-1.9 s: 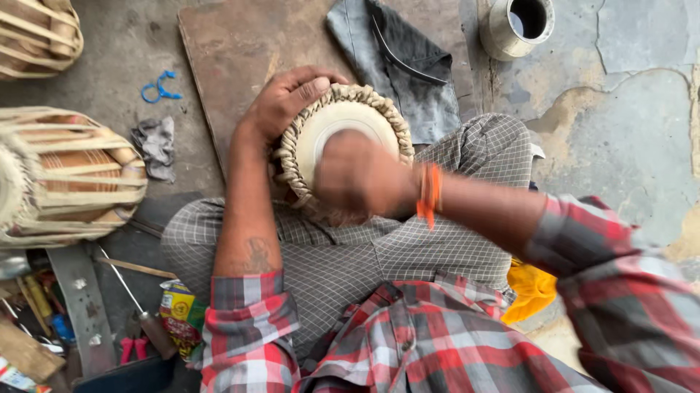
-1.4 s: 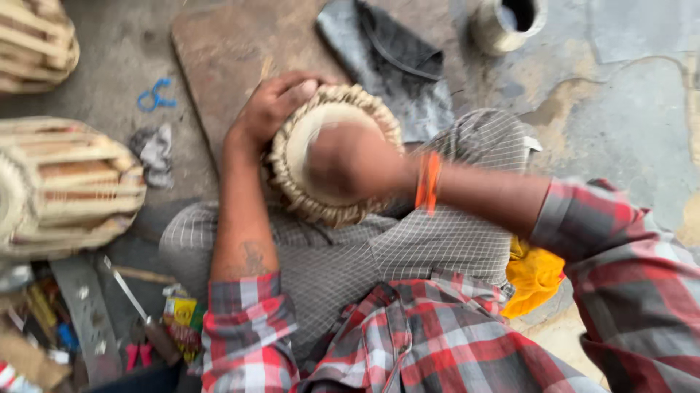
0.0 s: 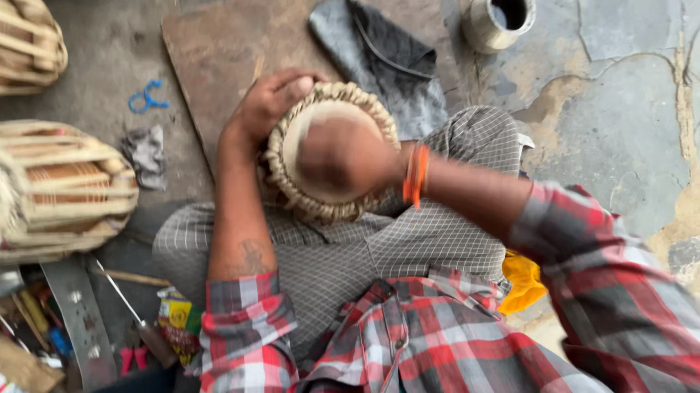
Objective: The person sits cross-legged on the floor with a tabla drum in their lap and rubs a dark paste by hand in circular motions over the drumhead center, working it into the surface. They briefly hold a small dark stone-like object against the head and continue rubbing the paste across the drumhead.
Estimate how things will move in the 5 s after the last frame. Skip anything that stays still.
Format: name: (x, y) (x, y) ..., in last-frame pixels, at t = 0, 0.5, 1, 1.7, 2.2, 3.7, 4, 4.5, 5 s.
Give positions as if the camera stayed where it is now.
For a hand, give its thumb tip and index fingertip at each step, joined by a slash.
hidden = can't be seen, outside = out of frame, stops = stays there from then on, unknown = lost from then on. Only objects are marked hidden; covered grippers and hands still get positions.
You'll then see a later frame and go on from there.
right hand: (313, 180)/(322, 166) (315, 163)/(323, 156) (291, 158)/(297, 153) (279, 159)/(285, 153) (285, 196)/(289, 189) (290, 171)/(290, 163) (290, 159)/(290, 151) (295, 199)/(293, 189) (287, 177)/(286, 165)

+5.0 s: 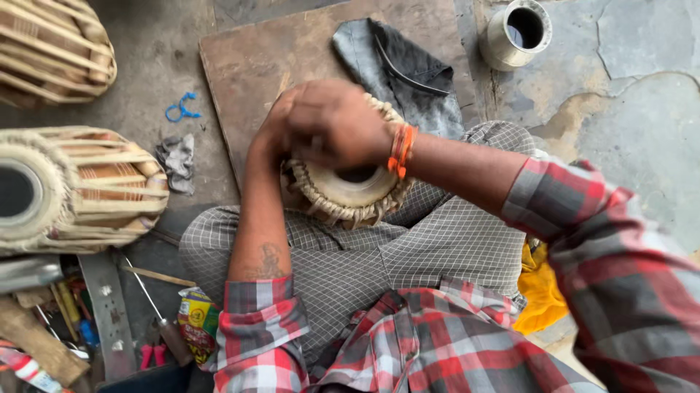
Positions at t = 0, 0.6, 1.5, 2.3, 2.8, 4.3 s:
right hand: (310, 184)/(309, 173) (329, 223)/(327, 213) (349, 205)/(350, 192) (342, 180)/(352, 168) (343, 201)/(350, 191) (328, 169)/(333, 155)

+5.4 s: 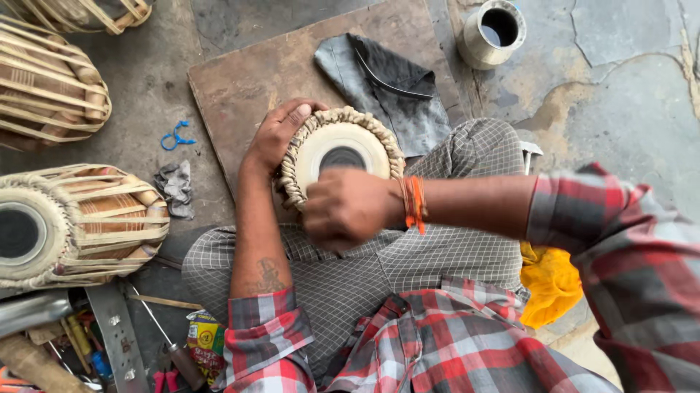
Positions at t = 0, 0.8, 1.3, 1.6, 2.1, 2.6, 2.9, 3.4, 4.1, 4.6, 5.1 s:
right hand: (321, 207)/(317, 197) (310, 175)/(301, 166) (307, 217)/(298, 209) (310, 213)/(302, 205) (304, 200)/(299, 191) (302, 210)/(299, 196) (301, 206)/(296, 187) (300, 212)/(302, 197) (300, 221)/(298, 208) (324, 219)/(320, 207) (332, 207)/(339, 193)

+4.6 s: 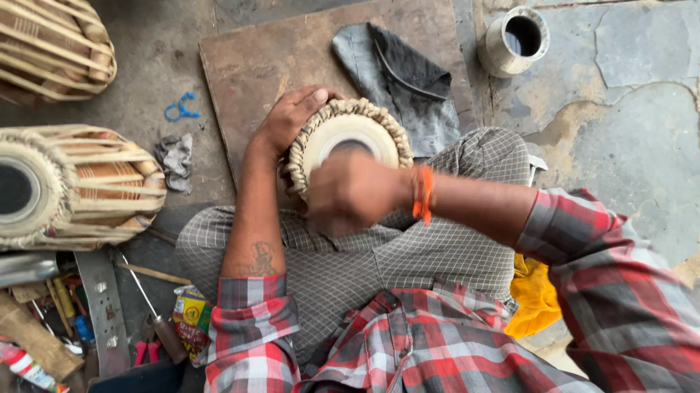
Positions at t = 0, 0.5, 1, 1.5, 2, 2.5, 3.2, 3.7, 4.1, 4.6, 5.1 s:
small tabla drum with braided rim: (349, 159) (345, 161) (347, 160) (345, 161) (348, 160) (349, 154) (345, 163) (347, 161) (343, 161) (343, 167) (341, 189)
left hand: (324, 93)/(340, 101) (323, 94)/(338, 99) (322, 93)/(338, 99) (322, 94)/(338, 99) (321, 94)/(336, 98) (310, 88)/(293, 100) (333, 107)/(346, 100) (329, 107)/(341, 102) (328, 107)/(341, 100) (351, 73)/(355, 64) (379, 85)/(378, 86)
right hand: (328, 207)/(325, 195) (337, 196)/(346, 183) (333, 202)/(337, 188) (326, 179)/(332, 166) (336, 200)/(338, 187) (333, 179)/(320, 164) (347, 187)/(344, 178) (333, 201)/(338, 186) (337, 193)/(335, 180) (328, 223)/(330, 211) (321, 254)/(336, 244)

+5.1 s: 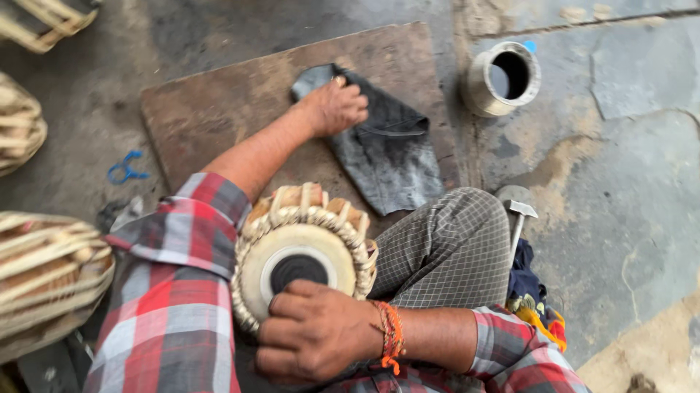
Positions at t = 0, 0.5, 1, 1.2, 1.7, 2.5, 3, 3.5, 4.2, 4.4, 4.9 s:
small tabla drum with braided rim: (301, 273) (297, 236) (303, 223) (308, 223) (322, 217) (322, 219) (320, 219) (322, 220) (325, 218) (323, 228) (329, 222)
left hand: (354, 116)/(352, 117) outside outside (200, 157)/(203, 140) (294, 152)/(313, 147) (292, 153)/(311, 153) (292, 151)/(312, 151) (286, 149)/(307, 153) (297, 153)/(297, 142) (303, 159)/(322, 151) (298, 156)/(317, 154)
right hand: (277, 361)/(294, 348) (279, 292)/(288, 279) (284, 221)/(302, 221) (289, 253)/(291, 248) (288, 237)/(295, 228) (293, 252)/(295, 240) (289, 240)/(295, 228) (270, 289)/(270, 277) (291, 282)/(288, 269) (294, 248)/(299, 235) (296, 263)/(295, 249)

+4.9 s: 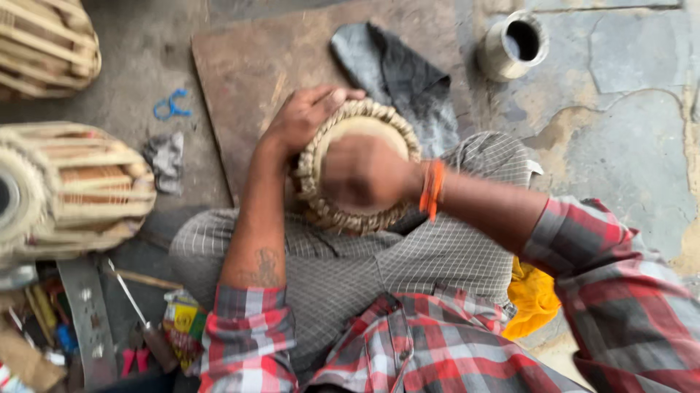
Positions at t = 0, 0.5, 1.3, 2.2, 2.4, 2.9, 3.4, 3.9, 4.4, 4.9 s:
left hand: (337, 94)/(352, 97) (335, 95)/(352, 92) (333, 90)/(341, 95) (336, 86)/(351, 90) (338, 86)/(352, 90) (329, 90)/(326, 88) (334, 91)/(351, 89) (332, 91)/(348, 95) (332, 90)/(346, 91) (330, 88)/(346, 89)
right hand: (335, 186)/(335, 172) (330, 163)/(321, 150) (326, 178)/(324, 167) (332, 146)/(334, 130) (327, 124)/(332, 111) (327, 162)/(322, 147) (329, 163)/(319, 148) (331, 143)/(321, 129) (321, 161)/(314, 145) (319, 171)/(318, 158)

